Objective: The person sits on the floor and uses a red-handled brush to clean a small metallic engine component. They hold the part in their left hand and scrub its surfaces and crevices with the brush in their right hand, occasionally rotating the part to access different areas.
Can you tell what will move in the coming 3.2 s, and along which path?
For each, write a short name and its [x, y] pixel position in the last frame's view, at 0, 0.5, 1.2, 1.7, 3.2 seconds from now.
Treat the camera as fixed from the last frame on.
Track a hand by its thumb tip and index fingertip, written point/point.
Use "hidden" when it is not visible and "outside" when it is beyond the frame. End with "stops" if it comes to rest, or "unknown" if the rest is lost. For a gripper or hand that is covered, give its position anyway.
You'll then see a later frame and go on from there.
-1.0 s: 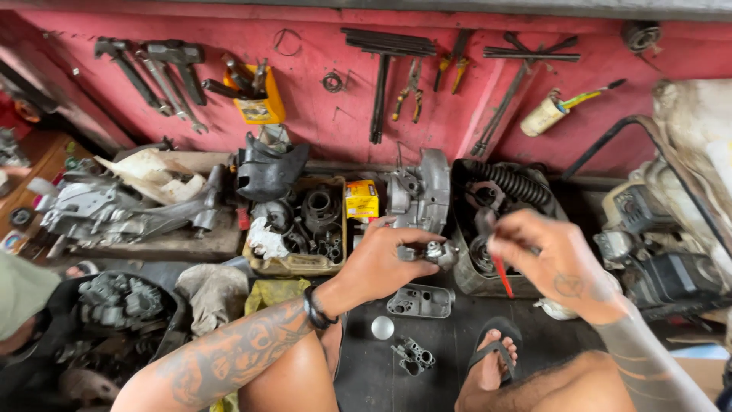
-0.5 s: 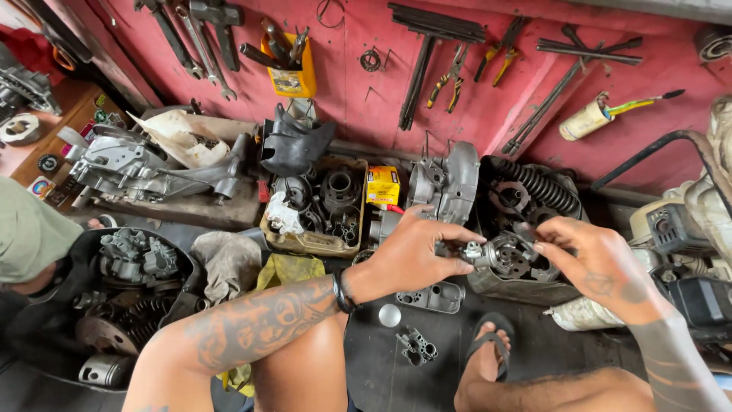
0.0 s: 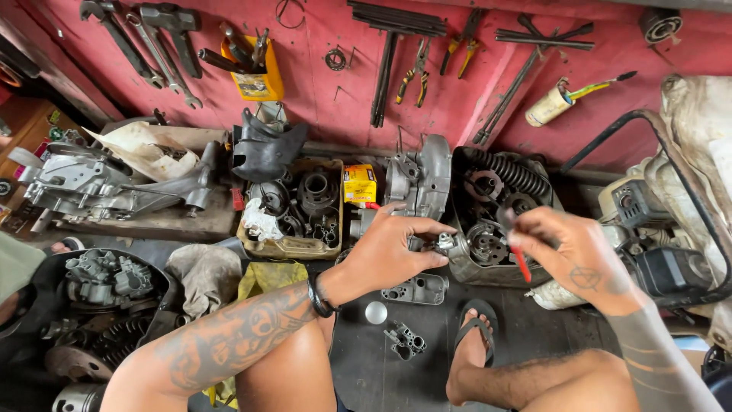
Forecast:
red-handled brush: [517, 248] [520, 250] [527, 299] [504, 244] [493, 237]
right hand: [512, 241]/[514, 234] [525, 245]/[527, 234] [503, 282]/[508, 280] [498, 246]/[486, 238] [483, 240]/[476, 241]

